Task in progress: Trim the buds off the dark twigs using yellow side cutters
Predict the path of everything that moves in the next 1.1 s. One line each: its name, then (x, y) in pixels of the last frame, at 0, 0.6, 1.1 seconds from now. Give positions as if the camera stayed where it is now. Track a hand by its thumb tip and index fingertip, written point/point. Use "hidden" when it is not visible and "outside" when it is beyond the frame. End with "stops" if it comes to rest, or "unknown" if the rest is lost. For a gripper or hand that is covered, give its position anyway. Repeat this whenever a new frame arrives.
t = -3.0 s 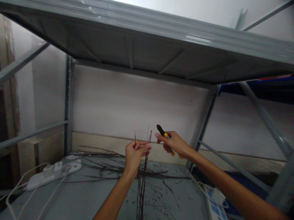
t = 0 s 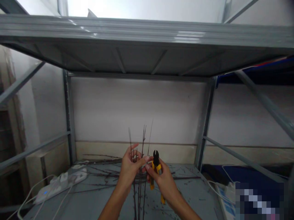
yellow side cutters: (157, 166) (164, 162) (164, 156)
bunch of long dark budded twigs: (140, 174) (143, 180) (145, 183)
left hand: (147, 156)/(139, 146) (151, 159)/(146, 157) (154, 161)/(148, 158)
right hand: (146, 164)/(148, 164) (157, 164)/(158, 165) (160, 157)/(163, 159)

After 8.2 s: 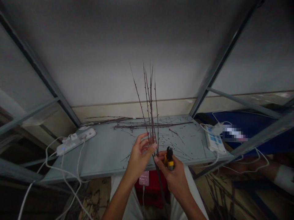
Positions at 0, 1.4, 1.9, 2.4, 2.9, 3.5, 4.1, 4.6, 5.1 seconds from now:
yellow side cutters: (170, 162) (184, 147) (201, 149) (195, 150) (186, 158) (177, 154) (177, 149) (177, 150) (175, 153)
bunch of long dark budded twigs: (153, 134) (162, 135) (175, 131) (173, 128) (164, 143) (163, 142) (161, 135) (160, 137) (158, 144)
left hand: (155, 145)/(150, 136) (152, 177)/(150, 172) unknown
right hand: (157, 157)/(158, 156) (173, 142)/(173, 142) (188, 144)/(188, 145) (183, 145)/(184, 147) (176, 154)/(176, 155) (167, 151)/(167, 149) (165, 148)/(167, 148) (165, 150)/(168, 149) (163, 153)/(166, 152)

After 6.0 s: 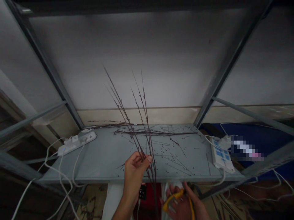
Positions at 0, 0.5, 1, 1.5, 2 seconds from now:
yellow side cutters: (180, 194) (175, 171) (170, 148) (167, 149) (172, 154)
bunch of long dark budded twigs: (145, 148) (150, 143) (152, 144) (152, 143) (150, 146)
left hand: (150, 157)/(148, 160) (156, 156)/(152, 161) (157, 154)/(155, 155) (156, 153)/(153, 153) (154, 153)/(152, 154)

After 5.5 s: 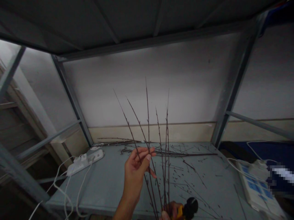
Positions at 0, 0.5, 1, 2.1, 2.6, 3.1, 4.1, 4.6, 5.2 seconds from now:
yellow side cutters: hidden hidden (194, 219) hidden hidden (191, 206) (170, 174) (171, 168) (170, 167)
bunch of long dark budded twigs: (155, 168) (157, 174) (165, 186) (155, 176) (152, 172) (152, 172) (154, 181) (154, 177) (155, 176)
left hand: (149, 155)/(147, 151) (149, 157)/(145, 151) (138, 152)/(133, 145) (154, 176)/(156, 180) (149, 167)/(153, 168) (152, 166)/(153, 168) (160, 181)/(159, 181) (160, 175)/(159, 176) (158, 174)/(158, 174)

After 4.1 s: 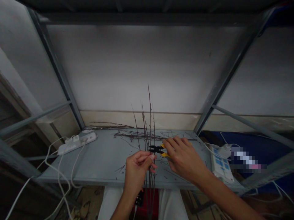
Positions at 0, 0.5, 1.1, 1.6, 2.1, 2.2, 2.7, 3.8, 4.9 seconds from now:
yellow side cutters: (162, 150) (163, 147) (162, 145) (159, 147) (164, 146) (161, 146) (153, 143) (157, 138) (166, 133)
bunch of long dark budded twigs: (149, 156) (149, 153) (150, 152) (147, 153) (145, 154) (145, 153) (145, 154) (148, 154) (148, 149)
left hand: (154, 155)/(153, 156) (155, 150)/(153, 152) (153, 150)/(152, 150) (150, 151)/(149, 152) (147, 153)/(146, 153) (147, 154)/(146, 154) (149, 170)/(146, 160) (149, 155)/(151, 157) (152, 145)/(153, 144)
right hand: (171, 155)/(164, 144) (172, 149)/(166, 145) (169, 147)/(163, 140) (168, 149)/(160, 142) (158, 148)/(158, 147) (154, 148)/(155, 148) (145, 150)/(147, 148) (149, 143)/(151, 141) (176, 138)/(167, 131)

